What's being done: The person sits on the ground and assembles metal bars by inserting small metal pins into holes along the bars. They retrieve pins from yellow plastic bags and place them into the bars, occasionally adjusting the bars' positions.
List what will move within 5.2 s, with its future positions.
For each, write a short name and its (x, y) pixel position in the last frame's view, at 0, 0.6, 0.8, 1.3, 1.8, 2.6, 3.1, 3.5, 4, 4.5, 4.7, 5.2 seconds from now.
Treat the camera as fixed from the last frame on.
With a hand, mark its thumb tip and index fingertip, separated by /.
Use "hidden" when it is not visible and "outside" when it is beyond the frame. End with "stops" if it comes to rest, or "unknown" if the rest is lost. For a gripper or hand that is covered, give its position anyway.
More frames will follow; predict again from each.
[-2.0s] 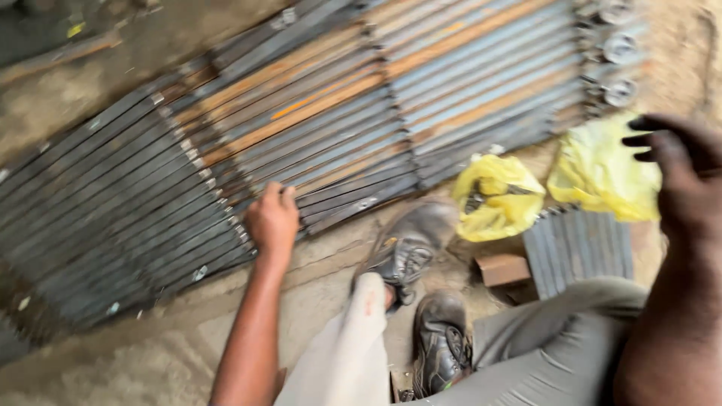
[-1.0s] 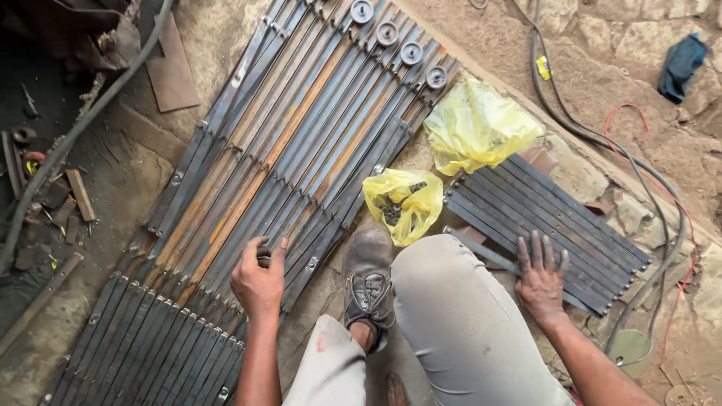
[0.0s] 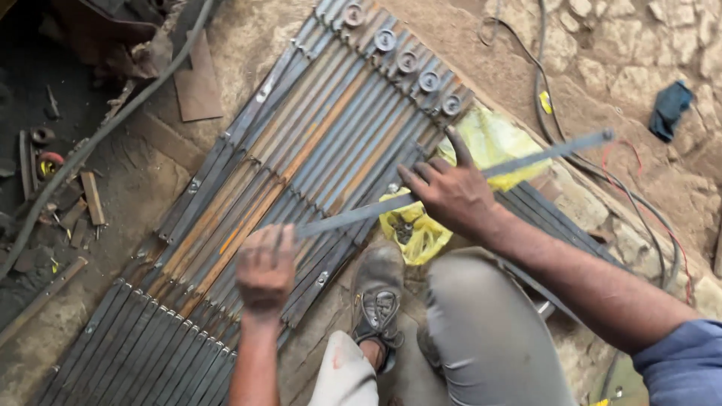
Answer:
flat steel bar with holes: (440, 191) (299, 198) (300, 197) (287, 188) (262, 152) (282, 168) (288, 185) (287, 187) (292, 193) (294, 199) (295, 201) (296, 210)
left hand: (289, 237)/(288, 225) (200, 265)/(193, 256) (191, 254)/(188, 248) (172, 231)/(169, 232) (124, 173)/(119, 170) (162, 196)/(160, 193) (178, 225)/(178, 219) (181, 236)/(182, 229) (186, 238)/(187, 232) (188, 252)/(192, 244) (188, 260)/(191, 251) (193, 277)/(195, 270)
right hand: (421, 183)/(404, 168) (406, 140)/(409, 130) (409, 138)/(404, 133) (410, 138)/(403, 128) (422, 224)/(402, 227) (398, 243)/(388, 234) (417, 143)/(415, 138) (409, 133)/(406, 128) (399, 157)/(388, 153) (374, 202)/(370, 186) (374, 203)/(368, 186) (388, 169)/(380, 155)

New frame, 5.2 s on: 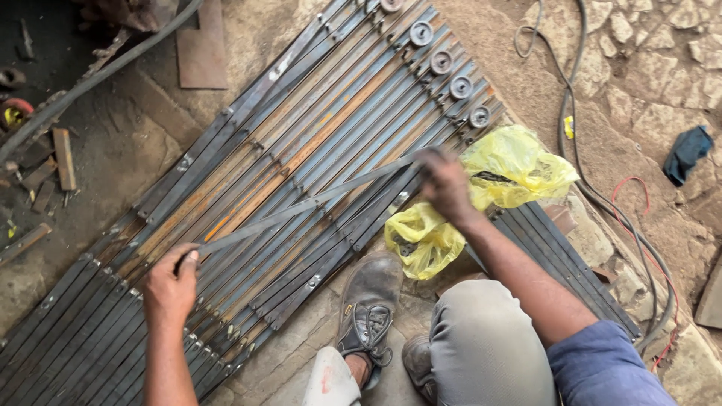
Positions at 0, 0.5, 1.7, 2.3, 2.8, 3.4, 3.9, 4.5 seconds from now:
flat steel bar with holes: (314, 202) (335, 223) (336, 222) (333, 218) (334, 218) (343, 210) stops
left hand: (194, 256)/(196, 248) (227, 302)/(225, 295) (234, 308)/(233, 304) (242, 297)/(234, 298) (242, 298)/(233, 298) (249, 292)/(241, 292) (248, 278)/(227, 267) (297, 309)/(268, 290)
right hand: (414, 174)/(409, 159) (427, 160)/(423, 143) (424, 153)/(421, 137) (424, 162)/(418, 140) (422, 167)/(419, 148) (424, 173)/(419, 142) (523, 277)/(545, 249) (526, 304)/(539, 272)

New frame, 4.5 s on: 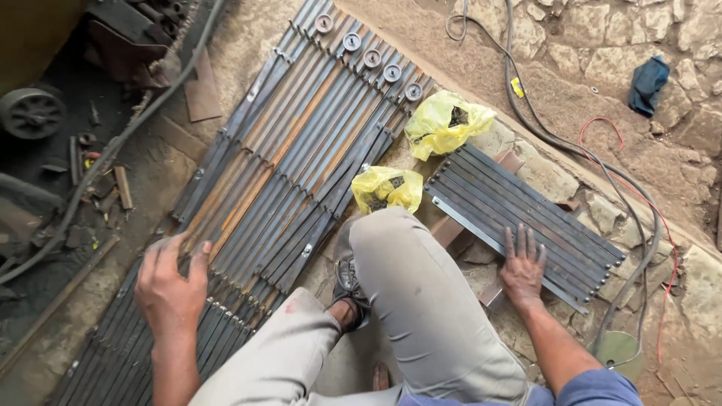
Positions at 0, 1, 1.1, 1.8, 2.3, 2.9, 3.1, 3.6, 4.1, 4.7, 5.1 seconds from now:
flat steel bar with holes: (508, 254) (533, 236) (534, 233) (561, 210) (568, 182) (395, 128) (339, 175) (263, 212) (239, 191) (244, 148) (248, 154)
left hand: (207, 245)/(184, 233) outside/(444, 361) outside outside outside (222, 331)/(148, 320) (249, 287)/(206, 269) (198, 297)/(182, 279) (167, 267)/(156, 267) (178, 215)/(173, 216) (174, 218)/(174, 218)
right hand: (510, 263)/(509, 227) (527, 233)/(518, 196) (525, 232)/(520, 201) (576, 220)/(581, 183) (584, 184)/(582, 143) (415, 103)/(384, 89) (337, 169)/(284, 164) (343, 96)/(322, 82) (343, 103)/(340, 100) (324, 79)/(322, 73) (324, 82)/(316, 84)

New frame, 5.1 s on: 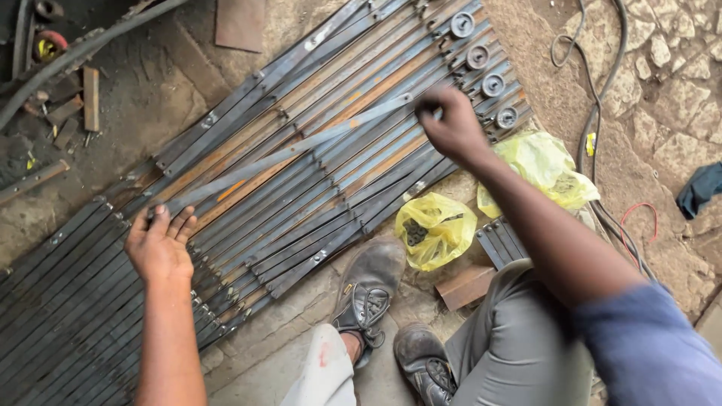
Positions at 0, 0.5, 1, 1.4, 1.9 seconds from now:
flat steel bar with holes: (287, 152) (283, 158) (283, 171) (270, 186) (276, 179)
left hand: (162, 204)/(162, 202) (164, 219)/(154, 215) (177, 232)/(170, 224) (184, 237)/(179, 225) (183, 243)/(172, 232)
right hand: (426, 122)/(415, 119) (412, 241)/(401, 228) (356, 247)/(350, 241) (174, 235)/(164, 232) (198, 221)/(189, 212)

